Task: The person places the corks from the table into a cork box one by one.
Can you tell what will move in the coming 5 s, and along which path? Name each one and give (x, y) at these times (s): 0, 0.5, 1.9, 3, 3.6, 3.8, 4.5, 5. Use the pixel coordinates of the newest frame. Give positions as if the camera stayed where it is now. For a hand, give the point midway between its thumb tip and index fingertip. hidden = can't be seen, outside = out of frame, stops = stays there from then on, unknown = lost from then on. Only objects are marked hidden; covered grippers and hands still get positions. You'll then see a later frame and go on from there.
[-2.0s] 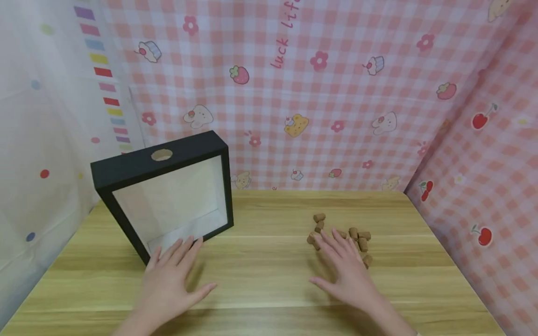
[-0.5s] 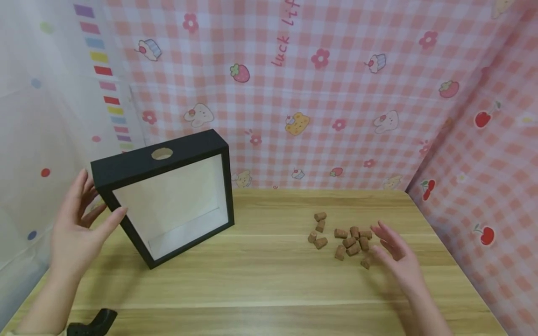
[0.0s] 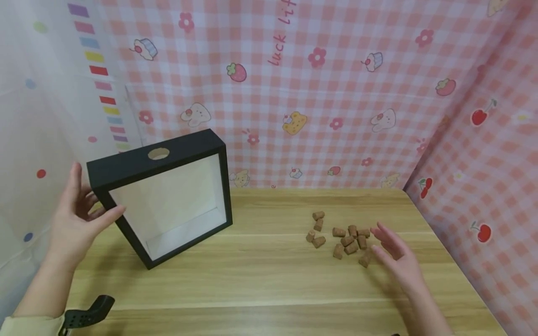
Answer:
black cork box with clear front: (166, 199) (165, 199) (208, 203) (242, 211) (253, 213) stops
brown cork: (365, 259) (365, 259) (365, 259) (365, 260) (370, 243) (368, 219) (294, 165) (258, 166)
left hand: (108, 185) (110, 189) (162, 188) (193, 190) (205, 190) (208, 190) (208, 186) (208, 185)
right hand: (370, 232) (370, 233) (364, 246) (360, 256) (368, 240) (365, 216) (296, 164) (259, 163)

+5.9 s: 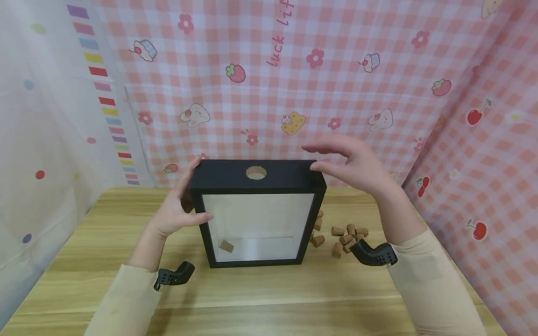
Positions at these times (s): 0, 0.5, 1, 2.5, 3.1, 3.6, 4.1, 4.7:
brown cork: hidden hidden hidden (326, 238) (352, 206) (349, 174) (310, 158) (263, 166)
right hand: (304, 159) (348, 202) (323, 222) (325, 230) (352, 203) (351, 171) (314, 156) (263, 163)

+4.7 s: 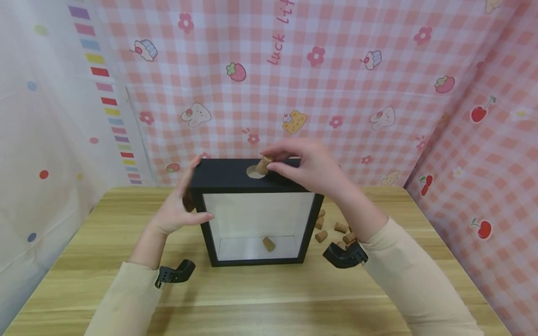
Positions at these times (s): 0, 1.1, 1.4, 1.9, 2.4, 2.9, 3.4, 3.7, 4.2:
brown cork: (264, 165) (261, 251) stops
brown cork: (339, 249) (339, 249) (339, 249) (339, 249) (339, 249) (339, 249) (339, 249) (340, 248) (348, 220)
right hand: (264, 162) (279, 164) (313, 169) (361, 174) (360, 199) (341, 237) (337, 242) (334, 243) (344, 216)

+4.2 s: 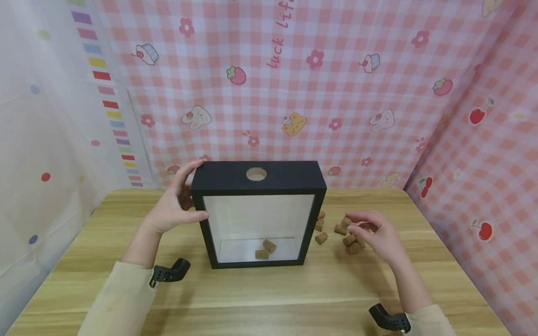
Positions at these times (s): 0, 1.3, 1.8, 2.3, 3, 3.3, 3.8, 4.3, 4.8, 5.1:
brown cork: (347, 221) (278, 167) (262, 166) (257, 167) (226, 256) stops
right hand: (343, 218) (278, 167) (260, 167) (255, 169) (296, 164) (328, 182) (352, 215) (363, 223) stops

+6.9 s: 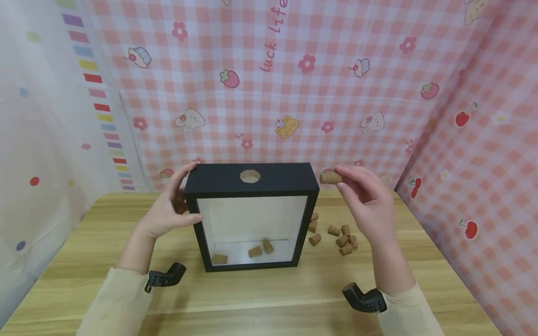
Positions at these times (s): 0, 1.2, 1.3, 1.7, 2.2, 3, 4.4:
brown cork: (330, 177) (248, 173) (246, 175) (226, 246) stops
right hand: (333, 178) (248, 168) (247, 169) (267, 168) (323, 177) (348, 221) (348, 233)

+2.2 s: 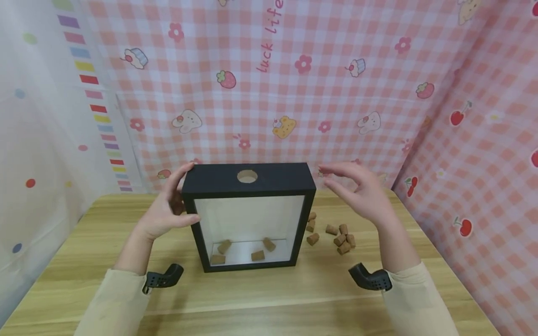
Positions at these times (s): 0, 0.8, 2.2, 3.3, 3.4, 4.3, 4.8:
brown cork: (351, 240) (351, 240) (351, 239) (358, 229) (358, 225) (338, 174) (296, 165)
right hand: (320, 177) (345, 220) (345, 232) (353, 223) (352, 219) (338, 174) (296, 163)

